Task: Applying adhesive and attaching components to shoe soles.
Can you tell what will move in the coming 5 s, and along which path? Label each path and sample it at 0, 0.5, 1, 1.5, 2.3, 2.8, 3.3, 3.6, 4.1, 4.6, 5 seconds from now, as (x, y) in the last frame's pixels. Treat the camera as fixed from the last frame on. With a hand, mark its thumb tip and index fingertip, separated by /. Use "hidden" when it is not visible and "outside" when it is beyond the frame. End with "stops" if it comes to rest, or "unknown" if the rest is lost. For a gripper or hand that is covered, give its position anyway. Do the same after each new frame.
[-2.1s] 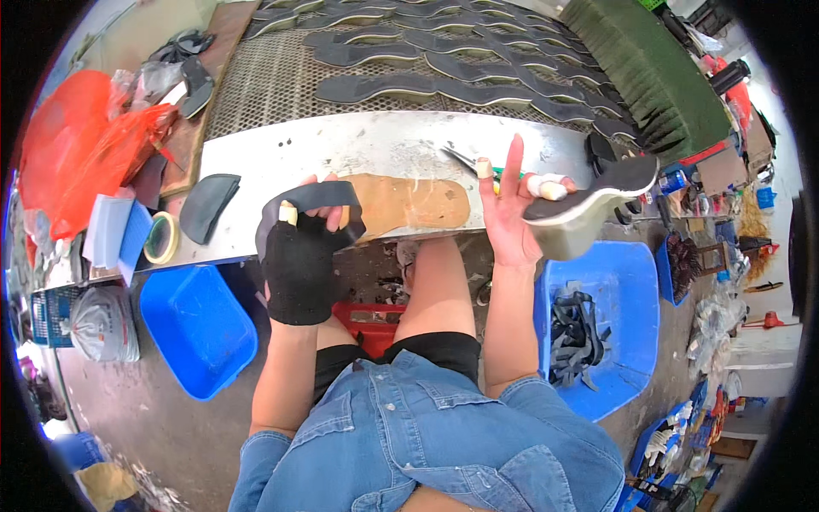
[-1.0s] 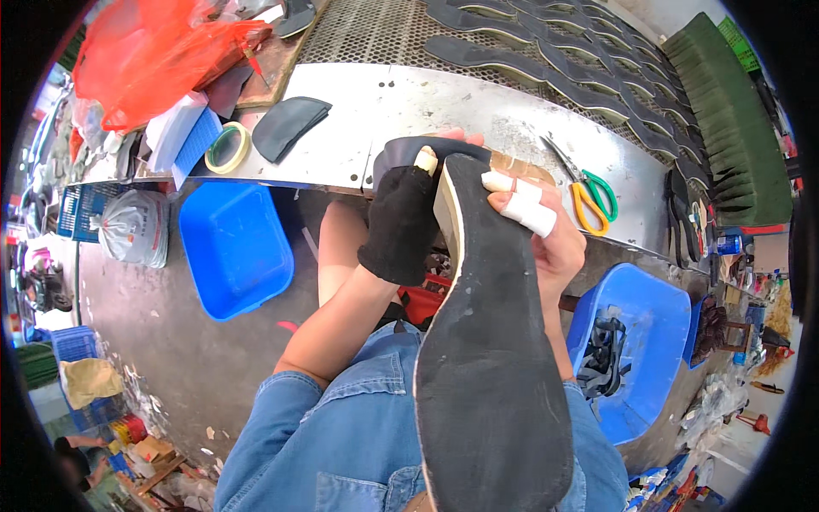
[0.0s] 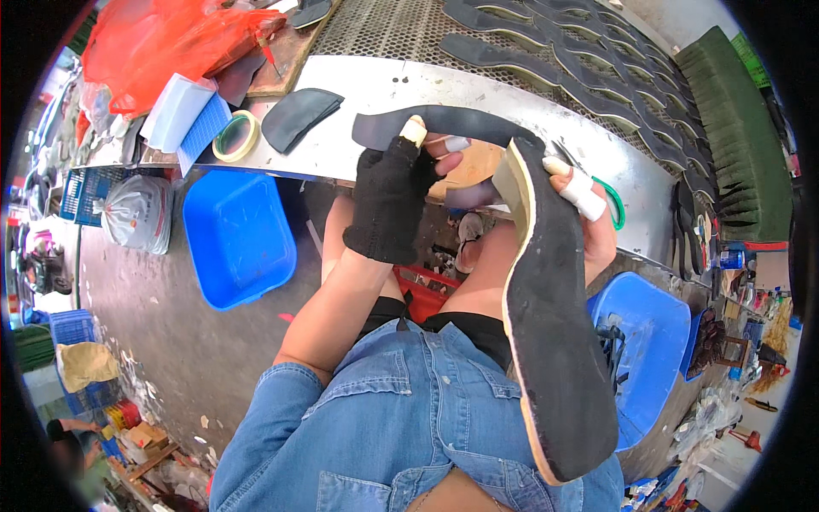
black wedge shoe sole: (550, 301) (522, 285) (516, 283) (521, 243) (495, 244) (449, 235) (433, 236) (549, 113) (386, 185) (397, 254) (437, 275)
black leather strip: (467, 122) (505, 140) (522, 136) (523, 140) (519, 149) (480, 155) (478, 151) (479, 175) (506, 133) (528, 135) (543, 155)
left hand: (413, 124)/(438, 126) (468, 168)/(473, 140) (496, 182)/(510, 148) (473, 190)/(472, 157) (453, 194)/(456, 161) (425, 176)/(455, 155) (428, 166)/(452, 139) (373, 181)/(358, 111) (452, 180)/(438, 140) (469, 206)/(452, 173) (479, 219)/(489, 188)
right hand: (530, 202)/(550, 178) (525, 198)/(541, 161) (522, 196)/(541, 157) (518, 185)/(536, 147) (518, 187)/(541, 149) (512, 192)/(519, 155) (509, 191)/(506, 154) (502, 198)/(508, 164) (544, 214)/(518, 192) (565, 153)/(557, 139) (556, 180)/(564, 169)

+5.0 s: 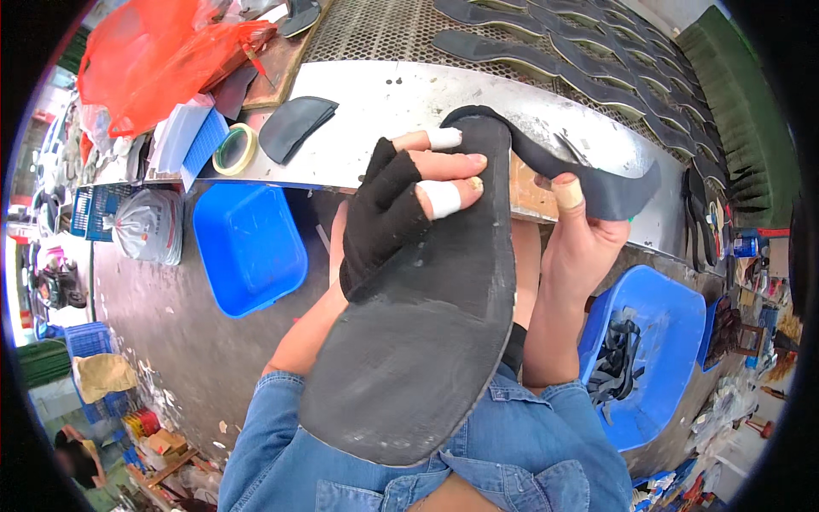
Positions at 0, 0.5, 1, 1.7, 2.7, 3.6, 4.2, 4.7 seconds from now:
black wedge shoe sole: (429, 288) (479, 262) (482, 267) (489, 246) (434, 242) (401, 180) (436, 123) (492, 172)
black leather strip: (537, 154) (534, 157) (543, 143) (535, 150) (502, 197) (427, 173) (469, 119) (471, 220)
left hand: (472, 226)/(478, 195) (479, 196)/(493, 166) (484, 195)/(500, 169) (479, 170)/(491, 142) (474, 185)/(476, 152) (451, 187)/(460, 149) (446, 163)/(469, 133) (394, 137)/(457, 170)
right hand: (553, 179)/(562, 167) (556, 193)/(567, 174) (601, 163)/(586, 154) (561, 221)/(572, 186) (531, 194)/(508, 152) (525, 193)/(539, 139) (484, 211)/(565, 150) (584, 142)/(573, 124)

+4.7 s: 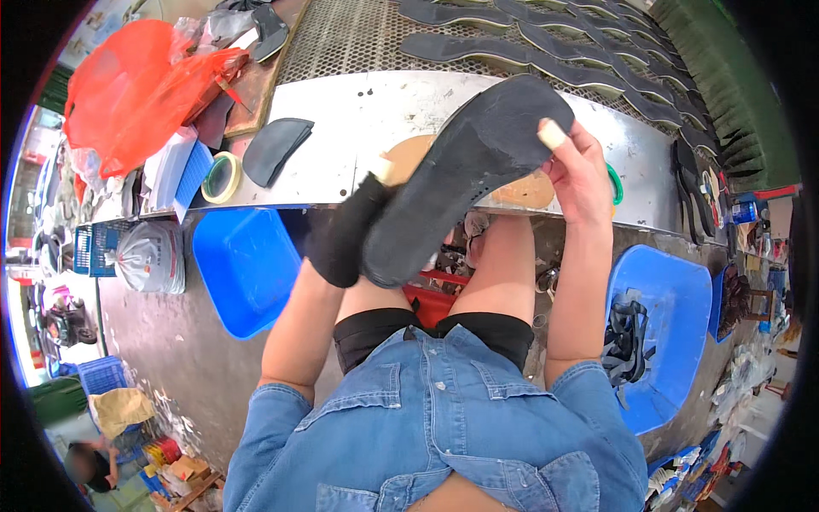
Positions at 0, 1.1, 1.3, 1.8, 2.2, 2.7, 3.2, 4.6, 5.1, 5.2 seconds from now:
black wedge shoe sole: (463, 173) (408, 198) (405, 197) (431, 206) (412, 192) (406, 184) (401, 183) (426, 171) (448, 185) (454, 194)
black leather strip: (448, 224) (431, 168) (430, 166) (434, 162) (414, 149) (394, 167) (391, 160) (452, 157) (478, 178) (486, 185)
left hand: (360, 153)/(430, 175) (342, 141)/(423, 117) (348, 141)/(425, 128) (406, 166)/(431, 167) (406, 162)/(422, 157) (416, 161)/(441, 152) (406, 163)/(429, 150) (423, 146)/(409, 135) (435, 175)/(438, 155) (412, 165)/(434, 149)
right hand: (554, 129)/(543, 112) (448, 191)/(439, 202) (441, 207)/(436, 196) (439, 191)/(493, 93) (464, 141)/(464, 117) (398, 202)/(427, 141) (390, 214)/(425, 170) (473, 174)/(464, 164) (475, 144)/(482, 164) (477, 146)/(484, 163)

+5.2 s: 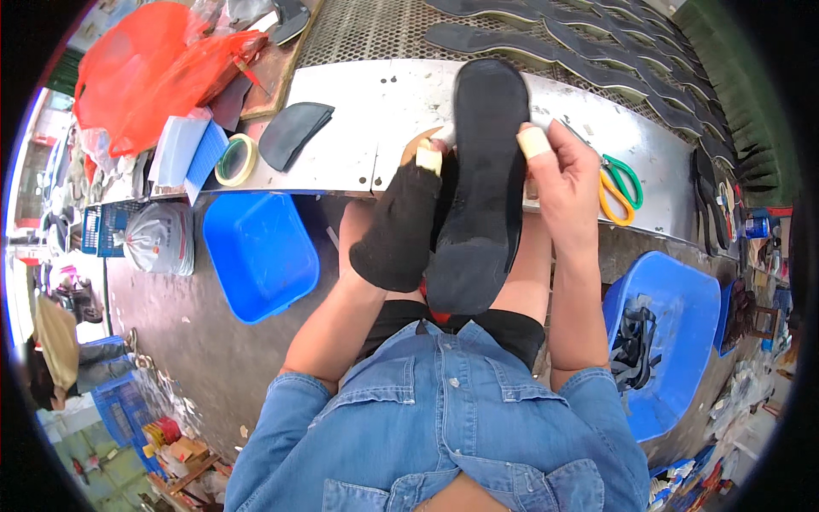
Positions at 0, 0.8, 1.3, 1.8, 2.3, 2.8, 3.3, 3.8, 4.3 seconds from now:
black wedge shoe sole: (484, 186) (480, 213) (447, 255) (445, 244) (461, 213) (472, 196) (492, 200) (486, 181) (492, 180)
black leather strip: (517, 179) (510, 198) (480, 267) (484, 249) (496, 220) (507, 184) (474, 175) (460, 157) (470, 149)
left hand: (444, 153)/(465, 138) (468, 141)/(469, 134) (473, 252)/(463, 212) (460, 243)/(462, 193) (482, 212)/(472, 160) (494, 181)/(469, 151) (435, 152)/(450, 152) (455, 167)/(462, 170) (467, 205)/(463, 188)
right hand: (511, 139)/(516, 156) (511, 168)/(505, 144) (509, 179)/(498, 187) (493, 182)/(476, 177) (522, 145)/(499, 139) (509, 130)/(508, 149) (516, 118)/(521, 143) (500, 145)/(502, 115) (512, 136)/(516, 103)

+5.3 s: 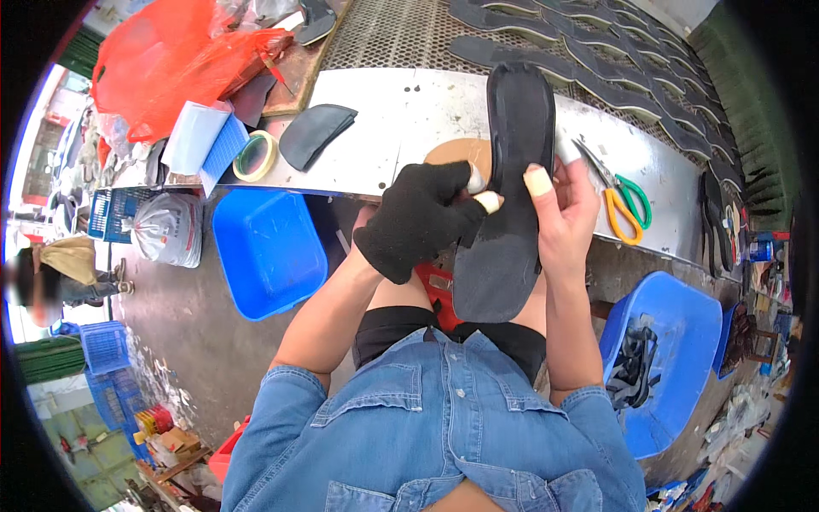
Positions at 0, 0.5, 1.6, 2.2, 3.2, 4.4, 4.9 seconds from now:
black wedge shoe sole: (512, 192) (484, 224) (356, 198) (324, 241) (321, 262) (318, 252) (383, 229)
black leather strip: (495, 154) (521, 212) (377, 228) (343, 266) (339, 282) (333, 273) (385, 262)
scissors with green and yellow handles: (614, 192) (614, 192) (617, 186) (479, 288) (464, 300) (460, 298) (608, 191)
left hand: (490, 205)/(480, 202) (490, 173)/(480, 168) (419, 255)/(403, 171) (404, 281)/(377, 221) (375, 284)/(374, 248) (374, 299)/(369, 252) (418, 332)/(448, 243)
right hand: (529, 171)/(548, 126) (534, 199)/(547, 145) (636, 217)/(640, 197) (490, 320)/(501, 279) (473, 330)/(483, 297) (471, 330)/(484, 293) (613, 209)/(627, 199)

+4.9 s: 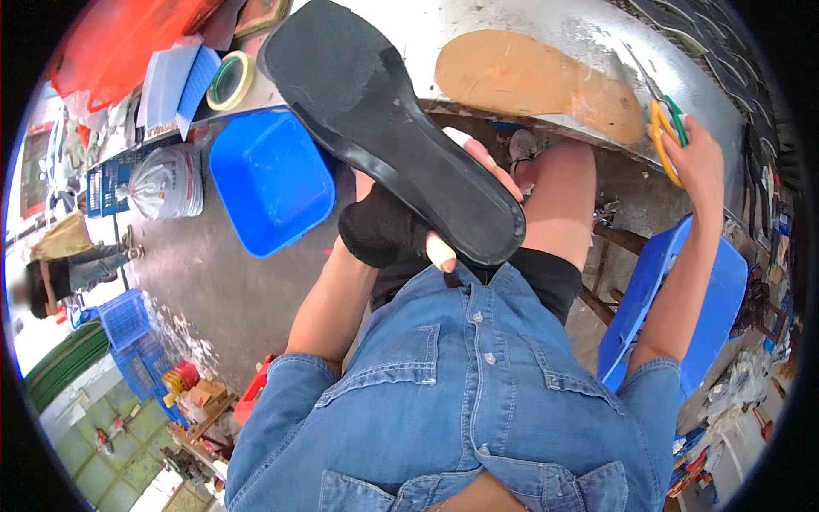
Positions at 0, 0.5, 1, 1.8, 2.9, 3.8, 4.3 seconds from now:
black wedge shoe sole: (390, 138) (453, 119) (519, 97) (563, 82) (520, 80) (586, 79) (562, 59)
black leather strip: (397, 186) (459, 184) (516, 133) (529, 81) (561, 72) (576, 99) (557, 74)
left hand: (449, 282)/(485, 155) (506, 266)/(528, 160) (548, 218)/(536, 157) (547, 78)/(543, 70) (509, 88)/(503, 73) (580, 169)/(556, 98) (565, 110)/(541, 113)
right hand: (665, 135)/(678, 127) (526, 178)/(511, 136) (558, 84)/(546, 58) (587, 112)/(575, 73) (573, 123)/(559, 85) (616, 91)/(549, 67) (619, 97)/(558, 76)

